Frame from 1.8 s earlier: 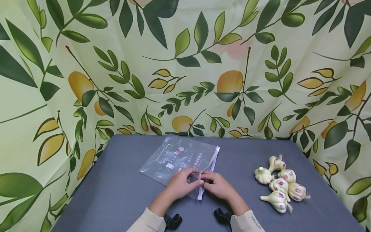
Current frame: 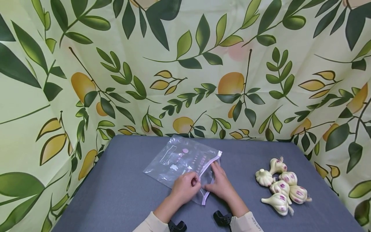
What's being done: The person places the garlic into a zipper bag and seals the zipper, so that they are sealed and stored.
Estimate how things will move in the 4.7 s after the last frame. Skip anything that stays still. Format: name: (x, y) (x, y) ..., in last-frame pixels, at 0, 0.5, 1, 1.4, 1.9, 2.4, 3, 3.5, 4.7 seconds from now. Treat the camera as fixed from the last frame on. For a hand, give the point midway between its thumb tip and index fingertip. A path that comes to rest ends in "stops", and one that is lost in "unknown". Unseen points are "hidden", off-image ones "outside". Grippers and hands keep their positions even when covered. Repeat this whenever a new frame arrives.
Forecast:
garlic bulb: (264, 178) (264, 178) (256, 176) (249, 174) (242, 172) (235, 171) (230, 172) (231, 171) (222, 168)
right hand: (209, 174) (208, 174) (250, 157) (254, 164) (245, 167) (236, 168) (229, 168) (232, 170) (223, 169)

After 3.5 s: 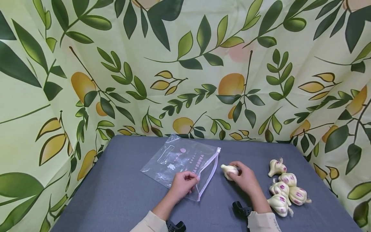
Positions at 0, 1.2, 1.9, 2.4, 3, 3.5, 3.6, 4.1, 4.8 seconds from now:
garlic bulb: (231, 172) (222, 169) (212, 172) (207, 169) (198, 166) stops
garlic bulb: (278, 204) (278, 204) (278, 204) (278, 204) (278, 204) (278, 204) (278, 204) (278, 204) (258, 201)
right hand: (232, 171) (223, 170) (214, 170) (213, 174) (206, 178) (211, 174) (217, 171) (263, 179) (258, 201)

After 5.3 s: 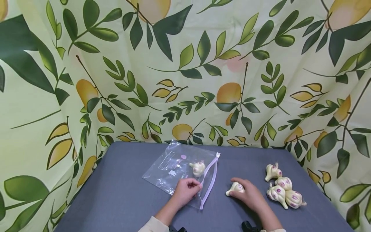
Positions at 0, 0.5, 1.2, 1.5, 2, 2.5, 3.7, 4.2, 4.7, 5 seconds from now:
garlic bulb: (237, 189) (237, 179) (218, 175) (213, 174) (212, 174) (209, 173) (198, 166) stops
garlic bulb: (277, 194) (277, 194) (277, 194) (277, 194) (277, 194) (277, 194) (277, 194) (277, 194) (277, 194) (265, 189)
right hand: (232, 188) (237, 177) (220, 174) (214, 175) (213, 174) (212, 177) (205, 180) (245, 163) (272, 172) (263, 176)

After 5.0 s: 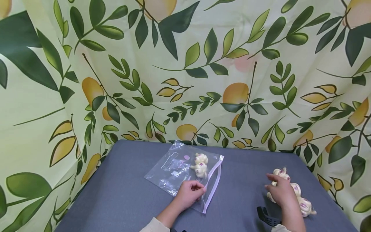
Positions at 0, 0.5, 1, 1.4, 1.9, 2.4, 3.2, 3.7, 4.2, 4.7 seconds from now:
garlic bulb: (271, 195) (250, 185) (244, 186) (246, 181) (246, 178) (240, 180) (215, 181) (210, 178) (207, 178) (207, 178)
right hand: (270, 181) (250, 184) (241, 186) (244, 177) (245, 176) (240, 179) (216, 182) (212, 181) stops

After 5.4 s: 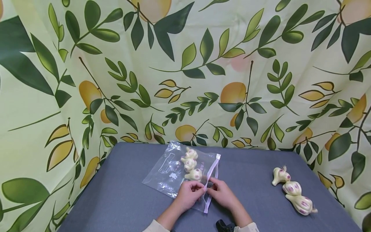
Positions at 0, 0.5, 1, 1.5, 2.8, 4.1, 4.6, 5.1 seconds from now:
garlic bulb: (292, 188) (292, 188) (292, 188) hidden hidden (244, 185) (243, 184) (240, 184)
garlic bulb: (281, 175) (281, 175) (281, 175) (281, 175) (256, 173) stops
right hand: (206, 187) (207, 187) (247, 170) (290, 178) (261, 187) (241, 187) (240, 186) (238, 183)

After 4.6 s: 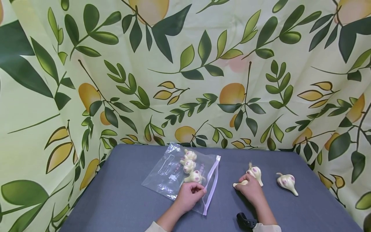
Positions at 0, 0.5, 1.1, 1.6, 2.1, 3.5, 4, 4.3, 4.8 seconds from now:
garlic bulb: (243, 184) (240, 185) (236, 184) (239, 180) (236, 180) (231, 179) (227, 179) (228, 178) (213, 185)
right hand: (240, 187) (238, 184) (233, 186) (237, 178) (236, 178) (232, 180) (230, 178) (230, 177) (215, 186)

